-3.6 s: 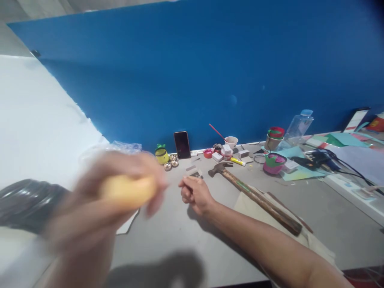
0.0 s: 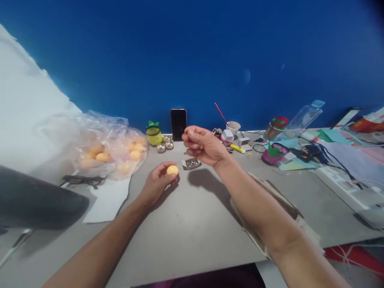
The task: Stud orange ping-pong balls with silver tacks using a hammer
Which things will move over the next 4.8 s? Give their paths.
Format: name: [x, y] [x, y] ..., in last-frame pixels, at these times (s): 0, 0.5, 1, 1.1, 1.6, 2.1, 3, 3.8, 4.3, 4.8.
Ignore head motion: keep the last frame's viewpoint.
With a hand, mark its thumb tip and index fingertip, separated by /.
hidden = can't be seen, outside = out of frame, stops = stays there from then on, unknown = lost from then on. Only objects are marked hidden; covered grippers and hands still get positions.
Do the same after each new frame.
orange ping-pong ball: [173, 170] [173, 171] [177, 175] [177, 174] [177, 175] [182, 179] [186, 193] [187, 255] [184, 199] [186, 193]
silver tack: hidden hidden [186, 177] [186, 177] [186, 174] [188, 178] hidden [199, 254] hidden hidden
left hand: [177, 174]/[176, 165] [178, 174]/[176, 164] [181, 178]/[182, 169] [181, 178]/[182, 168] [180, 178]/[182, 170] [185, 181]/[188, 175] [192, 206]/[194, 183] [190, 273]/[191, 229] [193, 202]/[190, 188] [195, 196]/[190, 183]
right hand: [183, 133]/[186, 134] [182, 151]/[186, 153] [188, 176]/[190, 175] [188, 177]/[190, 176] [186, 176]/[188, 174] [188, 179]/[190, 177] [215, 211]/[213, 194] [202, 267]/[203, 243] [187, 210]/[190, 200] [192, 199]/[195, 188]

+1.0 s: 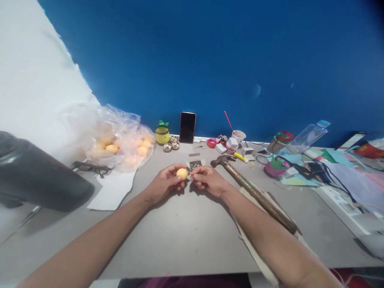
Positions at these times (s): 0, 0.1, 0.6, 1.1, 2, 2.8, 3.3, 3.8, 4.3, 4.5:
orange ping-pong ball: [182, 174] [182, 173] [181, 174] [186, 179] [190, 191] [186, 249] [186, 198] [188, 193] [190, 186] [188, 183]
silver tack: [190, 177] [190, 177] [190, 174] [192, 178] hidden [199, 250] hidden hidden hidden hidden
left hand: [186, 177]/[186, 168] [186, 176]/[186, 168] [184, 177]/[186, 170] [189, 181]/[192, 176] [194, 204]/[199, 183] [190, 265]/[192, 226] [195, 202]/[193, 188] [196, 196]/[192, 183] [195, 191]/[194, 179] [193, 187]/[192, 174]
right hand: [193, 176]/[193, 176] [192, 177]/[193, 176] [191, 176]/[192, 175] [192, 179]/[193, 178] [219, 209]/[217, 195] [201, 261]/[202, 241] [189, 208]/[192, 199] [194, 198]/[197, 189] [191, 190]/[195, 183] [190, 182]/[195, 175]

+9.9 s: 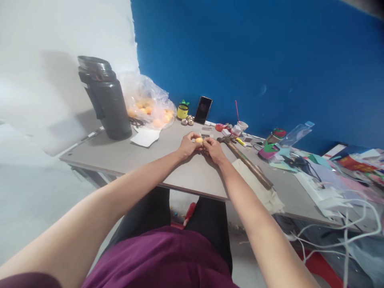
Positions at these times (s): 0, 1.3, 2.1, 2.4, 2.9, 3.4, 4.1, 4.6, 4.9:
wooden-handled claw hammer: [246, 161] [246, 161] [246, 161] [246, 161] [246, 161] [246, 161] [246, 161] [247, 159] [236, 140]
left hand: [206, 143]/[200, 139] [208, 144]/[201, 138] [207, 145]/[201, 138] [206, 145]/[200, 138] [205, 147]/[201, 139] [205, 143]/[201, 139] [197, 136]/[198, 135] [201, 142]/[199, 134] [198, 142]/[197, 138]
right hand: [201, 141]/[203, 144] [202, 140]/[204, 143] [202, 141]/[204, 144] [201, 141]/[203, 145] [202, 142]/[203, 144] [201, 141]/[204, 143] [230, 142]/[234, 140] [232, 145]/[236, 143] [221, 134]/[224, 128]

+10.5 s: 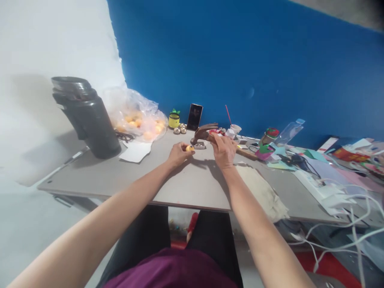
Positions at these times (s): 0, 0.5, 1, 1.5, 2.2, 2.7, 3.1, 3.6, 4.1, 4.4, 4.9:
orange ping-pong ball: [190, 150] [189, 150] [190, 148] [187, 147] [188, 142] [188, 142] [189, 145] [185, 141] [184, 142] [186, 144] [187, 145]
wooden-handled claw hammer: [226, 145] [225, 146] [226, 145] [243, 153] [241, 164] [238, 161] stops
left hand: [195, 154]/[191, 150] [194, 155]/[191, 150] [194, 153]/[191, 149] [192, 150]/[190, 143] [192, 139]/[192, 140] [192, 139]/[191, 142] [194, 143]/[192, 141] [190, 139]/[188, 140] [190, 144]/[188, 141] [191, 147]/[191, 143] [192, 148]/[191, 144]
right hand: [211, 141]/[211, 134] [210, 141]/[210, 135] [210, 141]/[210, 134] [228, 145]/[228, 138] [222, 151]/[223, 149] [202, 127]/[200, 128] [188, 151]/[186, 145] [203, 138]/[201, 139] [198, 149]/[198, 149] stops

